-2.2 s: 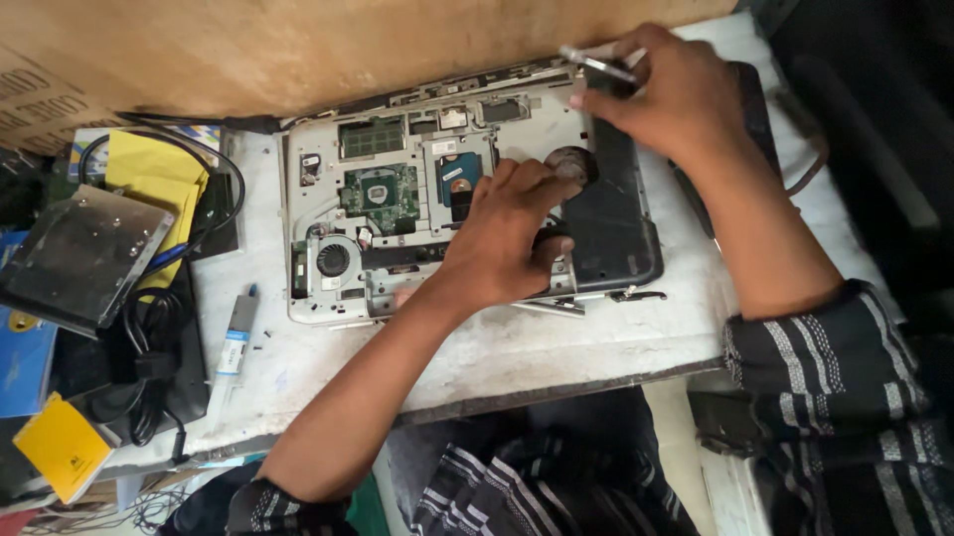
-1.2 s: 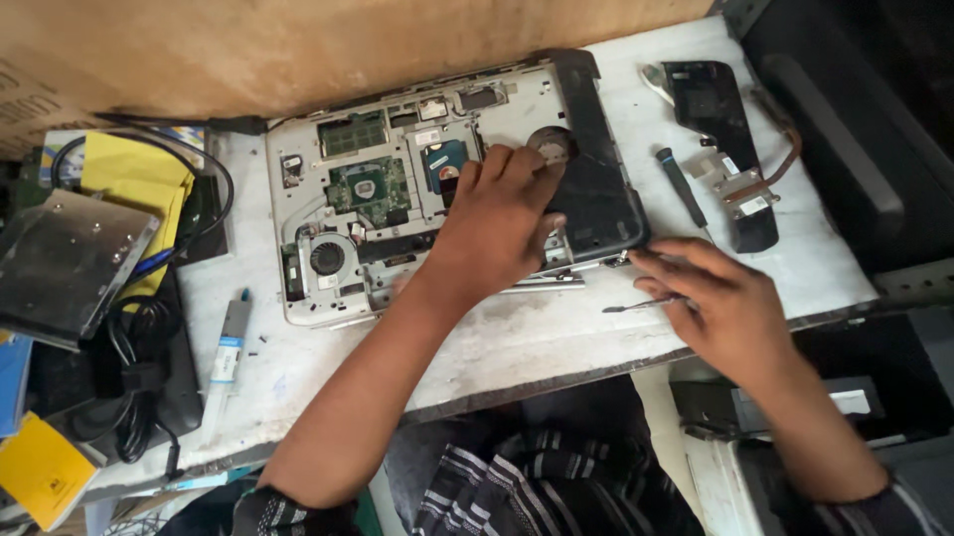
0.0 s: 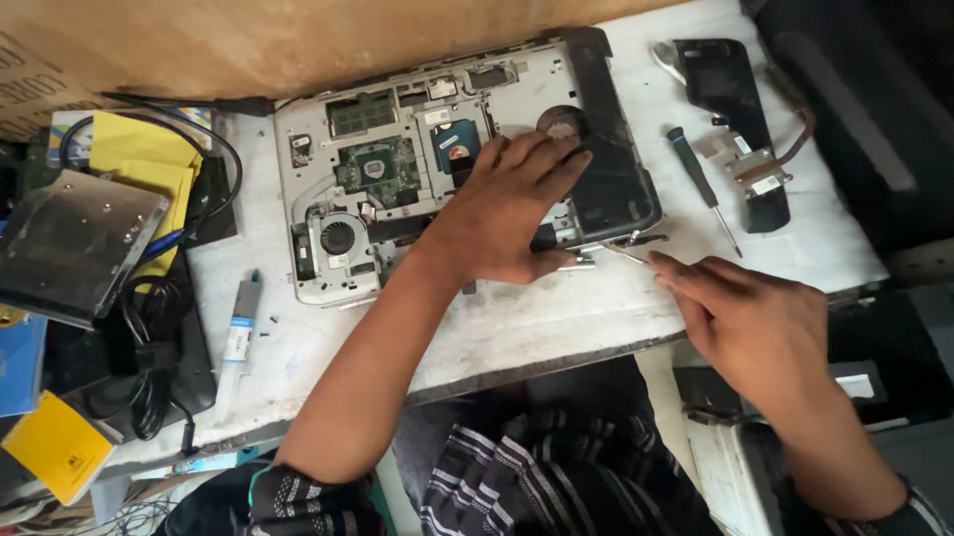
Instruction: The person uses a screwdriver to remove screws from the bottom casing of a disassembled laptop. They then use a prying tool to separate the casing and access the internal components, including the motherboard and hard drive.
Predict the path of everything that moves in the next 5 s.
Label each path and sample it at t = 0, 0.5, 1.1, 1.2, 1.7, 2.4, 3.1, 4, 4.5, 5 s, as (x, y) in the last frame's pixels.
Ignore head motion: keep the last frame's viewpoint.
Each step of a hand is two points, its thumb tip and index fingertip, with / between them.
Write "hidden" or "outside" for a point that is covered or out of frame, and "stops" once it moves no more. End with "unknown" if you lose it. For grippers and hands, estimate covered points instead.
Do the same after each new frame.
thin metal prying tool: (653, 265) (649, 265) (653, 266) (652, 266) (644, 263) (619, 276) (630, 274) (632, 268) (638, 268) (615, 265)
left hand: (560, 264)/(586, 152) (567, 259)/(576, 143) (566, 251)/(577, 134) (566, 250)/(577, 131) (569, 253)/(581, 134) (569, 254)/(581, 139) (570, 249)/(582, 138) (564, 260)/(584, 133) (567, 261)/(586, 137) (568, 248)/(590, 130)
right hand: (674, 285)/(655, 263) (669, 285)/(648, 259) (666, 278)/(653, 255) (665, 279)/(652, 252) (652, 271)/(655, 269) (623, 295)/(612, 261) (634, 304)/(623, 264) (635, 293)/(622, 263) (639, 296)/(632, 266) (627, 303)/(617, 269)

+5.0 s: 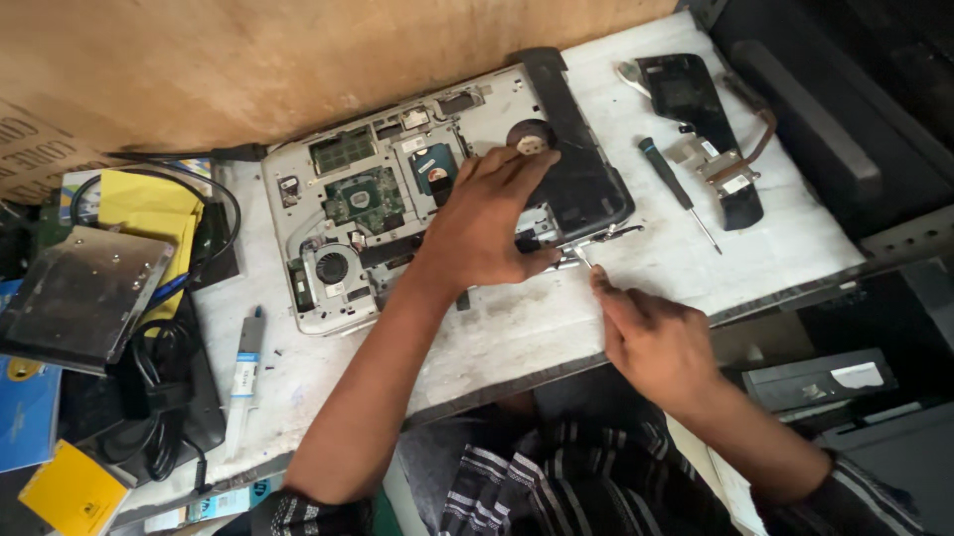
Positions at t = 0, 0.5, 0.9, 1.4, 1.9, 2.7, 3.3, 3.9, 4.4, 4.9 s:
thin metal prying tool: (595, 272) (590, 270) (586, 270) (593, 258) (585, 260) (723, 116) (599, 90) (594, 129) (586, 92) (585, 91)
left hand: (547, 261)/(552, 151) (542, 261)/(550, 154) (543, 256)/(557, 151) (542, 250)/(561, 135) (535, 256)/(546, 158) (538, 245)/(545, 159) (590, 236)/(588, 148) (602, 236)/(605, 154) (611, 233)/(608, 155) (597, 182)/(612, 137)
right hand: (611, 309)/(596, 276) (596, 294)/(594, 279) (591, 295)/(590, 279) (595, 284)/(606, 278) (587, 285)/(594, 263) (710, 117)/(708, 99) (591, 91)/(584, 80) (579, 105)/(569, 98) (585, 96)/(579, 83) (587, 95)/(579, 78)

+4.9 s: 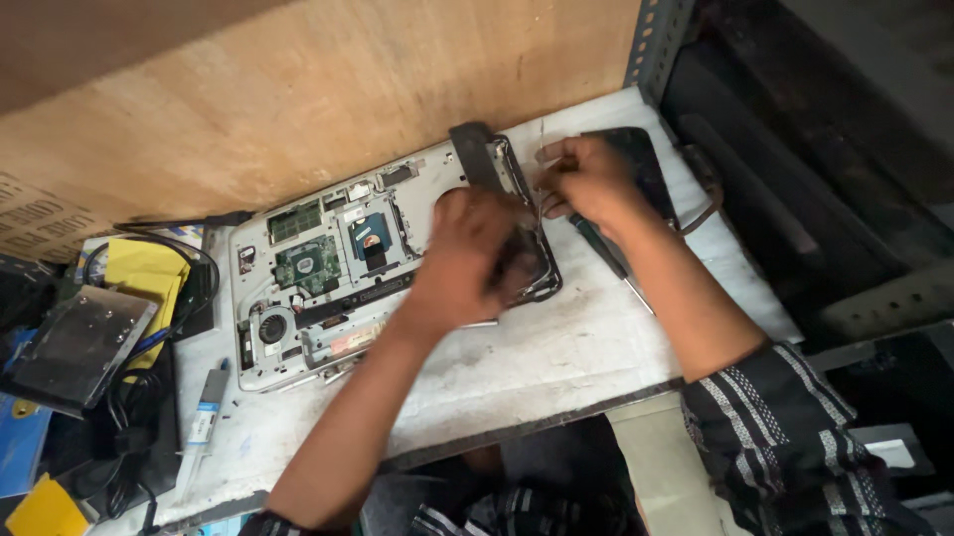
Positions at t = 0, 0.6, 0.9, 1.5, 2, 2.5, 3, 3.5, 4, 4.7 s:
thin metal prying tool: (541, 171) (549, 167) (548, 171) (542, 187) (544, 195) (541, 179) (540, 184) (532, 179) (526, 174) (544, 214)
left hand: (521, 263)/(530, 225) (524, 220)/(518, 217) (525, 216)/(512, 219) (532, 231)/(539, 224) stops
right hand: (542, 175)/(537, 159) (549, 168)/(549, 150) (546, 168)/(548, 154) (540, 189)/(529, 190) (535, 194)/(523, 200) (542, 183)/(536, 182) (541, 183)/(534, 186) (539, 189)/(531, 192) (535, 199)/(523, 193) (539, 199)/(529, 206)

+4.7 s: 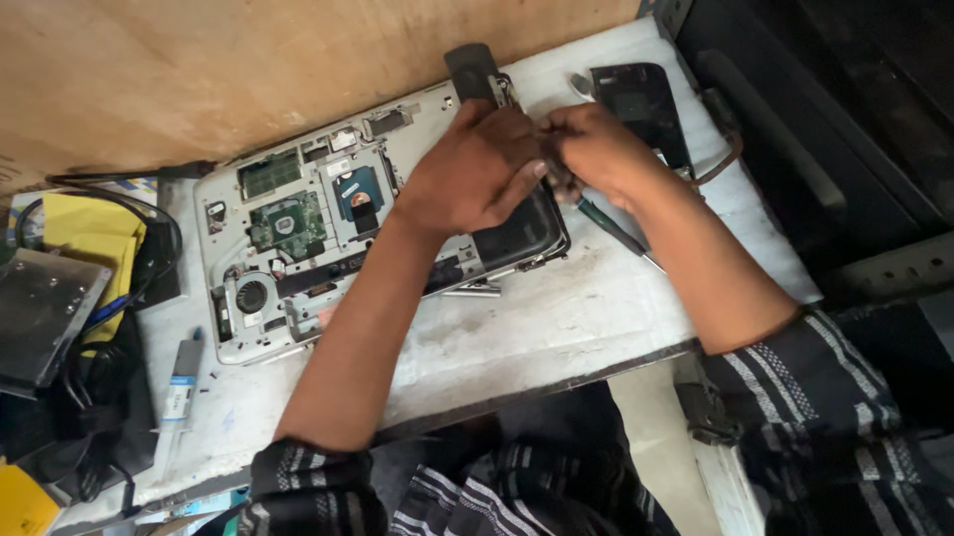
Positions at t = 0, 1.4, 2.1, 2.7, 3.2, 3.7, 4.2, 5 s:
thin metal prying tool: (549, 155) (556, 128) (535, 146) (596, 46) (631, 33) (610, 251) (573, 282) (536, 340)
left hand: (540, 173)/(542, 154) (538, 168)/(526, 172) (535, 167)/(521, 173) (538, 172)/(517, 176) (492, 201)/(488, 151) (487, 194)/(474, 176) stops
right hand: (544, 137)/(532, 145) (543, 123)/(557, 97) (530, 155)/(527, 138) (589, 46)/(602, 19) (611, 46)/(627, 24) (572, 265)/(583, 246) (560, 288)/(581, 277) (525, 341)/(551, 354)

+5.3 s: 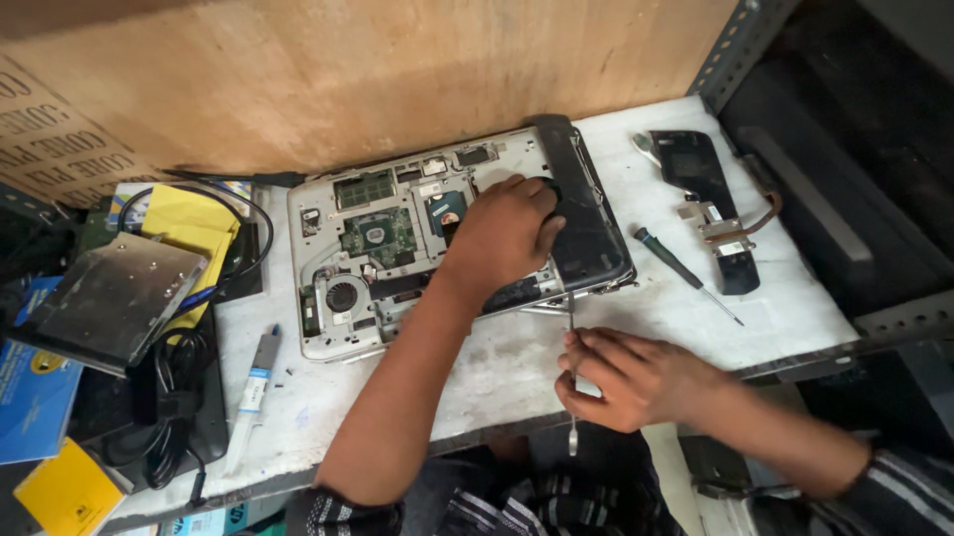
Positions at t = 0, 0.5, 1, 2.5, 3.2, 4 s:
thin metal prying tool: (572, 372) (559, 369) (577, 306) (609, 283) (622, 348) (616, 342)
disassembled silver and black laptop: (458, 238) (458, 238) (463, 240) (446, 223) (445, 221) (437, 224)
left hand: (557, 225)/(544, 217) (549, 233)/(539, 219) (539, 313)/(540, 286) (520, 267)/(519, 247) (533, 258)/(520, 247) (555, 250)/(533, 245)
right hand: (577, 371)/(571, 372) (565, 359)/(551, 366) (585, 315)/(583, 310) (597, 278)/(594, 272) (586, 280)/(616, 300) (586, 286)/(595, 283)

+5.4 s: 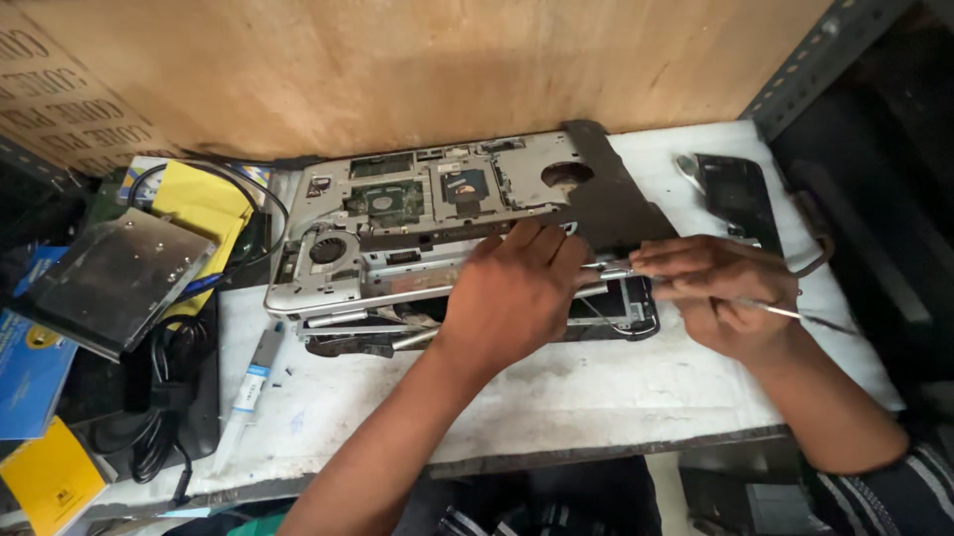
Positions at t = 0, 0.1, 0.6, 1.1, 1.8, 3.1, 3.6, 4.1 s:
thin metal prying tool: (753, 304) (745, 309) (716, 337) (714, 338) (626, 375) (664, 284) (642, 360) (649, 325)
left hand: (589, 278)/(568, 268) (588, 278)/(565, 265) (590, 279)/(562, 270) (587, 275)/(570, 263) (592, 261)/(574, 263) (594, 251)/(571, 252) (602, 253)/(572, 253) (602, 249)/(571, 255)
right hand: (665, 273)/(683, 281) (659, 274)/(680, 283) (638, 302)/(671, 309) (645, 292)/(656, 300) (611, 300)/(654, 337) (652, 275)/(642, 267) (611, 291)/(643, 317) (637, 285)/(631, 280)

